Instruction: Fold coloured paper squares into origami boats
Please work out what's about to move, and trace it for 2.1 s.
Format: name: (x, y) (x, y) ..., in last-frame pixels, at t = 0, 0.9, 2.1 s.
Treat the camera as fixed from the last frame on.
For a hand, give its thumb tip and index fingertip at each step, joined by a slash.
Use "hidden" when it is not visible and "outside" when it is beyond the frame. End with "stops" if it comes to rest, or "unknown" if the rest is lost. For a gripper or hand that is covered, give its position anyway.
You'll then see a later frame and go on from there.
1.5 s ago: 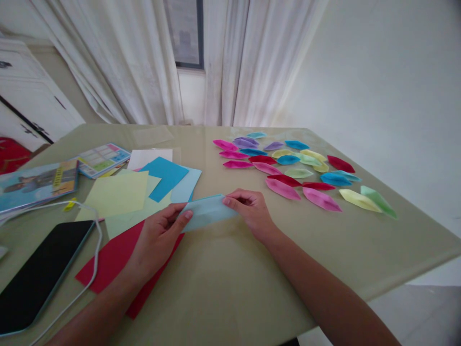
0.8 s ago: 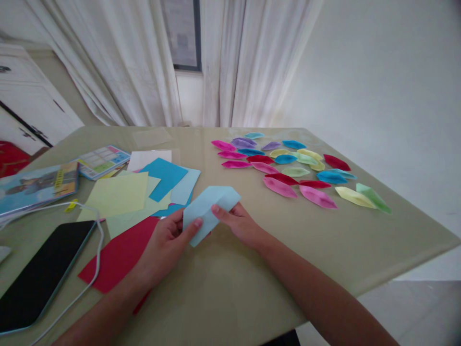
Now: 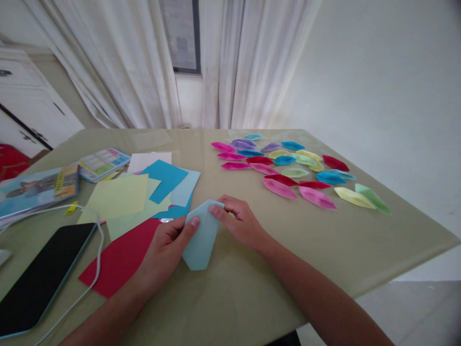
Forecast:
light blue origami paper: (202, 235) (213, 250) (209, 248)
left hand: (203, 220)/(204, 230) (203, 220)/(203, 222) (200, 215)/(199, 215)
right hand: (209, 208)/(215, 222) (206, 217)/(206, 215) (203, 228)/(198, 227)

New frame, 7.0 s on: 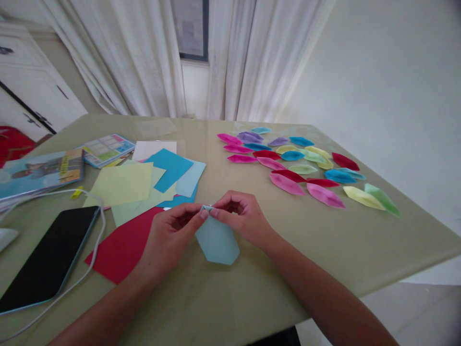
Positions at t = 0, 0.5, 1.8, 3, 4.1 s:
light blue origami paper: (217, 238) (215, 239) (215, 245) (216, 242) (209, 230)
left hand: (210, 211)/(209, 211) (209, 210)/(208, 208) (209, 211)/(209, 213) (194, 195)/(196, 199) (219, 221)/(213, 217)

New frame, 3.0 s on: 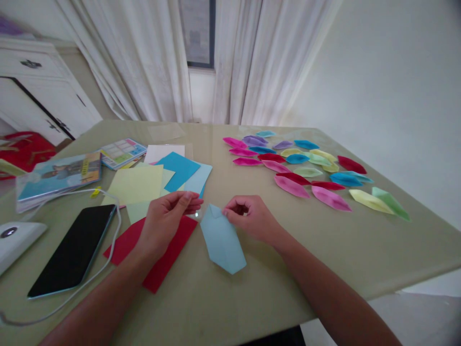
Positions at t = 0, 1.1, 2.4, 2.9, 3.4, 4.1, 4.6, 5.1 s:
light blue origami paper: (223, 240) (217, 228) (215, 234) (221, 238) (220, 243) (220, 242) (223, 244) (225, 248)
left hand: (203, 196)/(204, 199) (226, 220)/(220, 217) (216, 209)/(211, 211) (207, 203)/(207, 207) (221, 215)/(214, 212) (219, 212)/(215, 212) (221, 214)/(219, 215) (222, 218)/(219, 217)
right hand: (222, 213)/(223, 218) (219, 212)/(221, 208) (218, 209)/(215, 214) (220, 208)/(219, 215) (220, 209)/(219, 217) (220, 209)/(215, 212) stops

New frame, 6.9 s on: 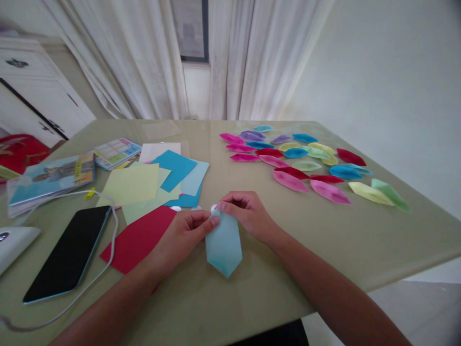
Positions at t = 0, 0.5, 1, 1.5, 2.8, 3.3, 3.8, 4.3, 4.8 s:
light blue origami paper: (223, 244) (219, 230) (217, 207) (223, 204) (227, 203) (227, 204) (226, 206) (223, 212) (221, 216)
left hand: (225, 218)/(221, 230) (221, 217)/(217, 210) (203, 201)/(204, 210) (203, 204)/(201, 190) (205, 207)/(209, 197) (202, 207)/(211, 198) (208, 210)/(210, 198) (208, 209)/(209, 198) (205, 207)/(207, 199)
right hand: (217, 207)/(216, 212) (219, 200)/(216, 208) (220, 202)/(220, 194) (224, 196)/(223, 188) (229, 191)/(227, 186) (228, 192)/(227, 188) (228, 192)/(227, 189) (222, 204)/(218, 194) (220, 207)/(220, 200)

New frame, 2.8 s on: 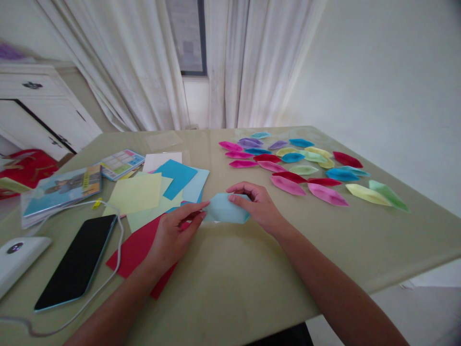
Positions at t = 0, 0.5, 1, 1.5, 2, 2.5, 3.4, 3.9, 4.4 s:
light blue origami paper: (226, 209) (226, 209) (226, 211) (223, 217) (221, 221) (237, 226) (222, 216) (222, 208) (227, 206)
left hand: (205, 213)/(209, 203) (203, 213)/(211, 204) (208, 216)/(211, 204) (208, 215)/(209, 204) (205, 212)/(207, 205) (213, 233)/(214, 221) (207, 209)/(204, 211) (212, 217)/(214, 207) (210, 216)/(206, 207)
right hand: (228, 197)/(226, 192) (227, 198)/(226, 194) (227, 198)/(226, 195) (222, 209)/(218, 200) (220, 213)/(220, 206) (225, 208)/(229, 213) (226, 202)/(232, 202) (229, 193)/(234, 195) (234, 186)/(238, 188)

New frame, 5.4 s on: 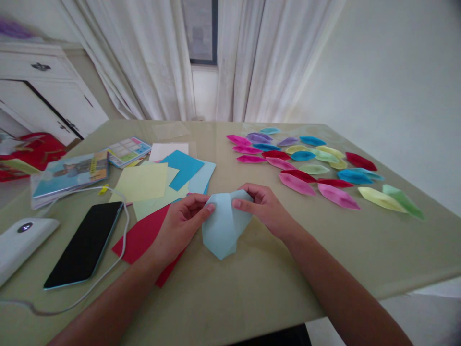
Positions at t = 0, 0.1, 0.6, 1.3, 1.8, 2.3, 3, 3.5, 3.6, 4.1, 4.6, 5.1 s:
light blue origami paper: (225, 223) (225, 226) (231, 232) (224, 205) (237, 215) (240, 220) (237, 218) (223, 233) (221, 228) (225, 229) (223, 237) (226, 240)
left hand: (219, 206)/(216, 204) (218, 207)/(215, 205) (217, 212)/(219, 215) (207, 211)/(217, 210) (211, 225)/(230, 216) (219, 237)/(231, 228) (217, 212)/(220, 212) (212, 204)/(209, 202) (213, 204)/(211, 204) (216, 215)/(216, 212) (222, 232)/(227, 223) (223, 236)/(222, 235)
right hand: (231, 202)/(235, 202) (231, 204)/(235, 203) (234, 207)/(235, 210) (239, 215)/(235, 211) (235, 237)/(235, 239) (246, 245)/(247, 249) (249, 221)/(249, 216) (227, 212)/(234, 209) (229, 210)/(235, 209) (230, 213)/(235, 215) (226, 231)/(224, 229) (225, 240)/(221, 231)

